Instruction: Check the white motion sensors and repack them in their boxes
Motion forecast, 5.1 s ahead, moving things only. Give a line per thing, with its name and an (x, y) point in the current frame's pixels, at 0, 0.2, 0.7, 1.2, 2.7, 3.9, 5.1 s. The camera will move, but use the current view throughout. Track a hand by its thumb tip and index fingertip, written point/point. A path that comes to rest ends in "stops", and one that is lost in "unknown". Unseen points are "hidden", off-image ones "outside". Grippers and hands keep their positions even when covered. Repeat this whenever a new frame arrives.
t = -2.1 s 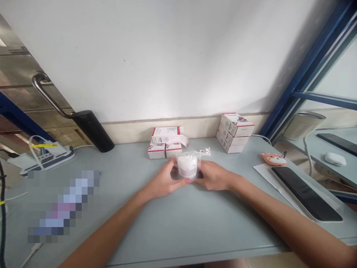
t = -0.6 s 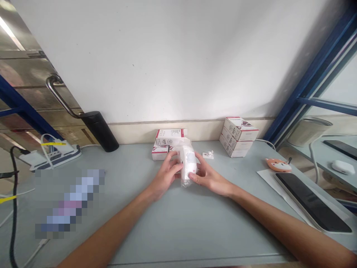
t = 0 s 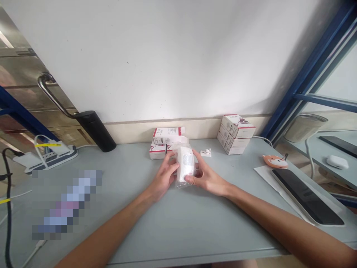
white motion sensor in clear plastic bag: (186, 164) (186, 162) (179, 154) (177, 153) (182, 151) (184, 162) (179, 164)
left hand: (181, 162)/(180, 153) (180, 159)/(181, 152) (179, 156)/(179, 147) (179, 156)/(176, 147) (182, 161)/(170, 143) (177, 156)/(183, 171) (170, 151)/(176, 167)
right hand: (186, 178)/(187, 150) (185, 174)/(191, 148) (188, 168)/(191, 146) (187, 167)/(186, 169) (201, 153)/(198, 148) (201, 153)/(201, 157) (196, 163)/(195, 164)

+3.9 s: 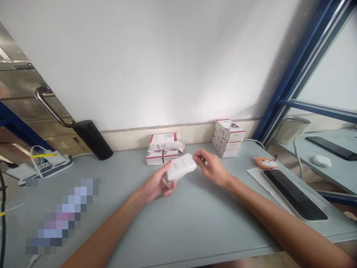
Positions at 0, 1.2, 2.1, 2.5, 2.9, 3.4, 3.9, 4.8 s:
white motion sensor in clear plastic bag: (180, 167) (175, 170) (175, 175) (191, 151) (197, 145) (192, 149) (190, 150) (188, 153)
white and red sensor box: (165, 141) (165, 141) (165, 141) (164, 140) (162, 146) (158, 157) (178, 176) (186, 180)
left hand: (173, 162)/(179, 177) (166, 158)/(172, 172) (161, 157)/(166, 162) (160, 155)/(159, 147) (161, 158)/(159, 154) (161, 160)/(161, 150) (183, 177)/(177, 163) (185, 180)/(180, 164)
right hand: (195, 158)/(196, 162) (191, 168)/(190, 169) (179, 195)/(172, 175) (190, 165)/(189, 151) (196, 158)/(196, 144) (193, 164)/(191, 150) (193, 169)/(192, 150) (201, 168)/(196, 156)

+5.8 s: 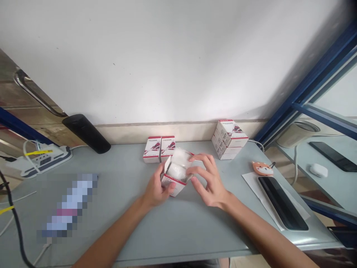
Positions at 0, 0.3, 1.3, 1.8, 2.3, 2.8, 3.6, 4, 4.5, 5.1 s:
white motion sensor in clear plastic bag: (178, 170) (177, 179) hidden hidden hidden hidden hidden hidden hidden hidden
white and red sensor box: (175, 179) (179, 179) (176, 169) (177, 172) (178, 173) (181, 175) (177, 175) stops
left hand: (174, 182)/(169, 162) (174, 189)/(178, 180) (173, 173)/(168, 163) (174, 174)/(169, 164) (178, 177)/(168, 168) (184, 182)/(175, 184) (180, 178)/(171, 175) (180, 178)/(171, 176) (179, 177)/(170, 173) (176, 175)/(167, 168)
right hand: (194, 178)/(188, 176) (200, 189)/(188, 188) (205, 157)/(202, 152) (204, 157)/(200, 154) (203, 171)/(198, 171) (199, 173)/(189, 176) (191, 173)/(186, 170) (193, 173)/(188, 172) (190, 174)/(186, 169) (192, 172)/(187, 161)

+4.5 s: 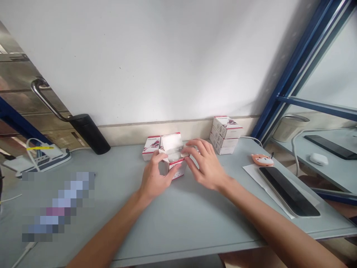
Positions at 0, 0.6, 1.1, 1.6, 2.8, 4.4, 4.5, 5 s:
white and red sensor box: (175, 159) (175, 161) (160, 158) (170, 157) (181, 167) (146, 142) (149, 142) (150, 140)
small packet of screws: hidden hidden (197, 154) (198, 140) hidden hidden hidden hidden
left hand: (177, 166)/(167, 157) (174, 164)/(164, 154) (160, 156)/(147, 148) (171, 163)/(162, 154) (178, 167)/(177, 159) unknown
right hand: (187, 159)/(183, 155) (189, 158)/(184, 146) (201, 157)/(197, 153) (198, 146)/(199, 142) (188, 158)/(188, 155) (145, 153)/(139, 146) (150, 156)/(141, 145) (176, 158)/(171, 145)

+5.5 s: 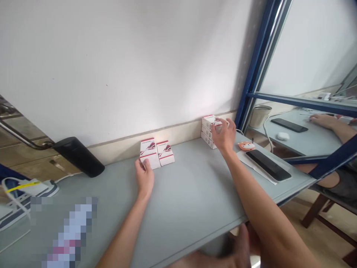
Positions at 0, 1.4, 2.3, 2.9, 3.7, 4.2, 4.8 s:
white and red sensor box: (218, 127) (180, 152) (186, 156) (191, 150) (178, 158) (177, 155) (176, 155)
left hand: (146, 159)/(145, 157) (169, 167)/(162, 156) (156, 168)/(155, 162) (171, 173)/(179, 161) (176, 172)/(176, 156) (177, 166)/(175, 153) (177, 165)/(161, 152)
right hand: (214, 126)/(218, 119) (188, 139)/(188, 150) (191, 140)/(191, 150) (198, 138)/(198, 145) (186, 148)/(181, 154) (186, 151)/(181, 154) (182, 152)/(176, 150)

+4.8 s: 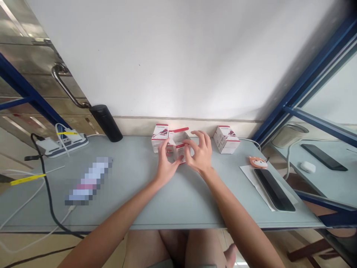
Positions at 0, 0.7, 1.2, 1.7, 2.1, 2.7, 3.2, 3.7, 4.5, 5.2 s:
white and red sensor box: (182, 147) (182, 155) (182, 151) (206, 150) (199, 156) (199, 156) (199, 156) (199, 156) (200, 150) (200, 147)
white motion sensor: hidden hidden (211, 138) (214, 137) (190, 147) (190, 152) (184, 158) (172, 158) (177, 157) (190, 158)
clear plastic bag: hidden hidden (211, 138) (213, 138) (190, 147) (192, 149) (200, 138) (196, 142) (190, 139) (195, 137)
left hand: (181, 157)/(170, 140) (180, 162)/(186, 155) (179, 161)/(185, 147) (201, 155)/(202, 145) (186, 147)/(186, 144) (181, 146)/(192, 150) (181, 150)/(186, 153) (178, 152)/(175, 155) (179, 151)/(178, 152) (185, 149)/(197, 152)
right hand: (188, 147)/(184, 143) (190, 150)/(186, 147) (229, 128)/(223, 129) (227, 132)/(225, 135) (202, 133)/(201, 139) (202, 134)/(203, 140) (215, 127)/(218, 128) (209, 139)/(208, 135) (192, 136)/(188, 137) (207, 130)/(199, 140)

